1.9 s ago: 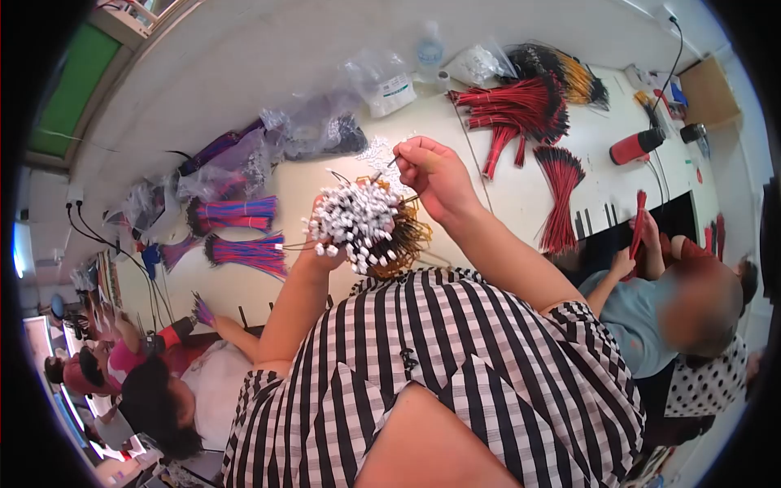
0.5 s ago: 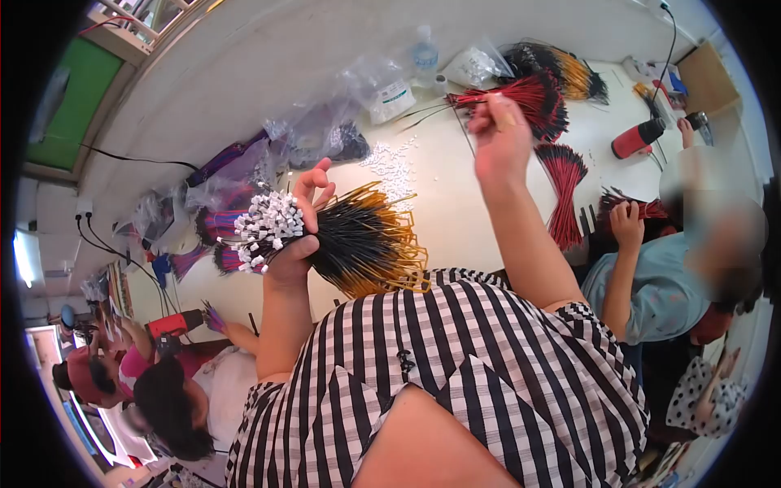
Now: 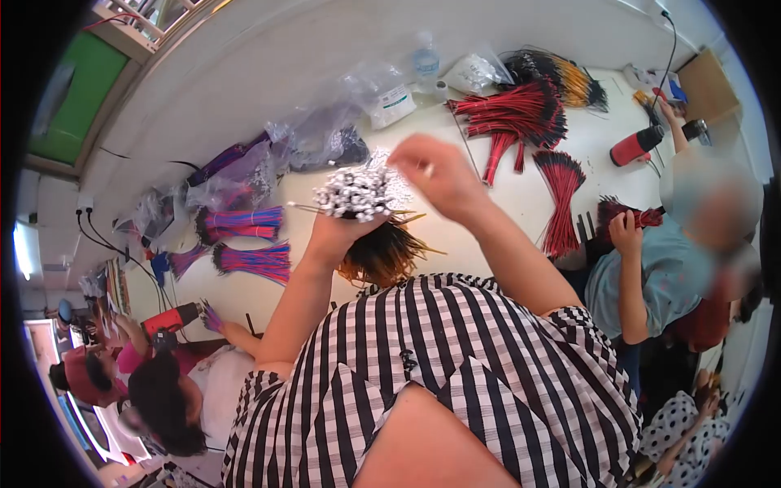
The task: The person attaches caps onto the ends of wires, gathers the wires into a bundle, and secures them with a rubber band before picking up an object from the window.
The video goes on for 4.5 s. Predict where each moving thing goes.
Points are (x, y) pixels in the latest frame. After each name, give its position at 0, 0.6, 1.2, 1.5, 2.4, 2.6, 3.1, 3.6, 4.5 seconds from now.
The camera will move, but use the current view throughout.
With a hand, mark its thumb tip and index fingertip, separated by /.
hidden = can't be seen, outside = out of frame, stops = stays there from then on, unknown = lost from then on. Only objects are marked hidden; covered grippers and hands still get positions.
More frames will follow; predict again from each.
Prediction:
bundle of black and yellow wires with white caps: (370, 224) (347, 231) (345, 228) (350, 230) (377, 216) (374, 219) (374, 238) (384, 259) (390, 327)
rubber band: hidden hidden hidden hidden (393, 188) (385, 193) (388, 213) (397, 234) (415, 310)
left hand: (384, 216)/(378, 192) (359, 216)/(347, 187) (347, 215)/(333, 188) (353, 210)/(344, 196) (387, 195)/(376, 177) (383, 200)/(372, 183) (382, 217)/(371, 201) (389, 239)/(376, 223) (404, 312)/(395, 290)
right hand: (394, 171)/(389, 159) (602, 89)/(579, 77) (648, 176)/(638, 173) (643, 187)/(640, 183) (400, 186)/(398, 180) (390, 196)/(388, 190) (392, 216)/(390, 213) (398, 233)/(397, 230) (413, 315)/(413, 311)

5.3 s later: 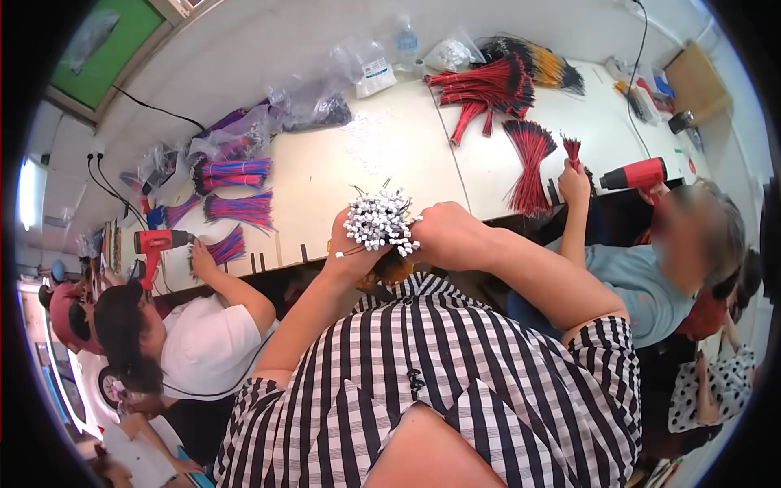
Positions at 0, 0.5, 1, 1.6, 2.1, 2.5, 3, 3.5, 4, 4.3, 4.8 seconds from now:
bundle of black and yellow wires with white caps: (382, 238) (373, 241) (395, 249) (402, 270) (355, 331) (349, 315) (402, 326) (367, 328) (371, 316) (408, 310) (418, 323)
rubber band: (393, 230) (424, 243) (422, 205) (445, 226) (388, 323) (390, 302) (392, 314) (395, 326) (411, 300) (436, 273) (441, 266)
left hand: (398, 235)/(393, 216) (385, 228)/(374, 198) (404, 246)/(407, 208) (420, 272)/(427, 230) (376, 338)/(394, 294) (386, 314)/(384, 299) (416, 324)/(417, 303) (367, 312)/(363, 292) (370, 305)/(374, 291) (407, 303)/(409, 285) (425, 321)/(425, 282)
right hand: (415, 257)/(423, 246) (400, 245)/(373, 224) (402, 240)/(394, 167) (437, 280)/(408, 179) (365, 355)/(367, 265) (374, 333)/(363, 257) (417, 273)/(427, 274) (425, 337)/(430, 334) (470, 289)/(421, 286) (427, 271)/(421, 257) (434, 316)/(428, 250)

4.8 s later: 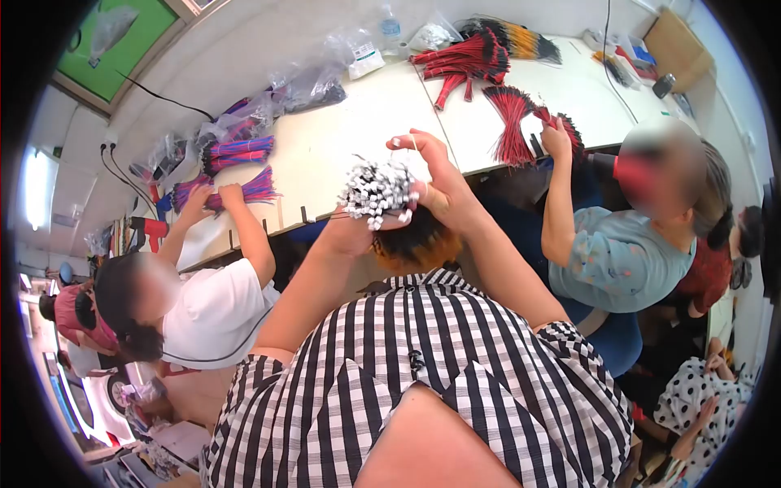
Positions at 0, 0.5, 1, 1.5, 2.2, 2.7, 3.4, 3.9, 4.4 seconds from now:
bundle of black and yellow wires with white caps: (397, 216) (378, 221) (368, 204) (386, 198) (367, 192) (378, 209) (362, 225) (310, 200) (283, 149)
rubber band: (409, 149) (418, 188) (419, 180) hidden hidden hidden hidden hidden hidden
left hand: (403, 213)/(400, 176) (417, 220)/(416, 196) (399, 222)/(413, 187) (388, 174)/(389, 156) (337, 164)/(366, 159) (351, 186)/(373, 181) (360, 213)/(349, 207) (301, 185)/(291, 180) (278, 132)/(271, 129)
right hand: (405, 189)/(399, 143) (403, 242)/(403, 148) (412, 176)/(408, 153) (448, 133)/(423, 137) (469, 144)/(445, 145) (436, 178)/(421, 177) (463, 239)/(459, 238) (470, 259)/(473, 257) (482, 271)/(487, 272)

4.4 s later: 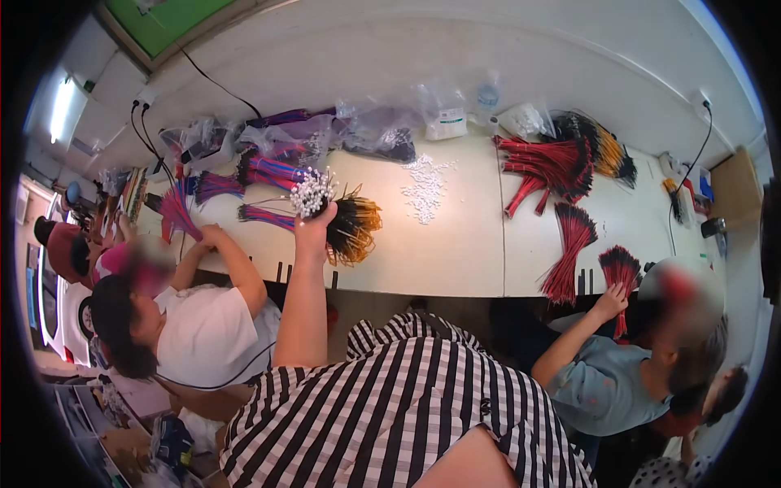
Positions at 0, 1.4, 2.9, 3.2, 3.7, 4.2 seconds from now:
bundle of black and yellow wires with white caps: (334, 217) (371, 119) stops
black plastic case: hidden outside outside (499, 98) (444, 247) (459, 312)
left hand: (335, 203)/(327, 193) (351, 46)/(349, 42) outside (439, 87)/(447, 80) (406, 242)/(420, 227) (387, 336)/(382, 321)
right hand: (484, 369)/(487, 369) (474, 348)/(476, 350) (483, 294)/(489, 287) (513, 226)/(579, 170) (466, 276)/(473, 241) (473, 318)/(474, 310)

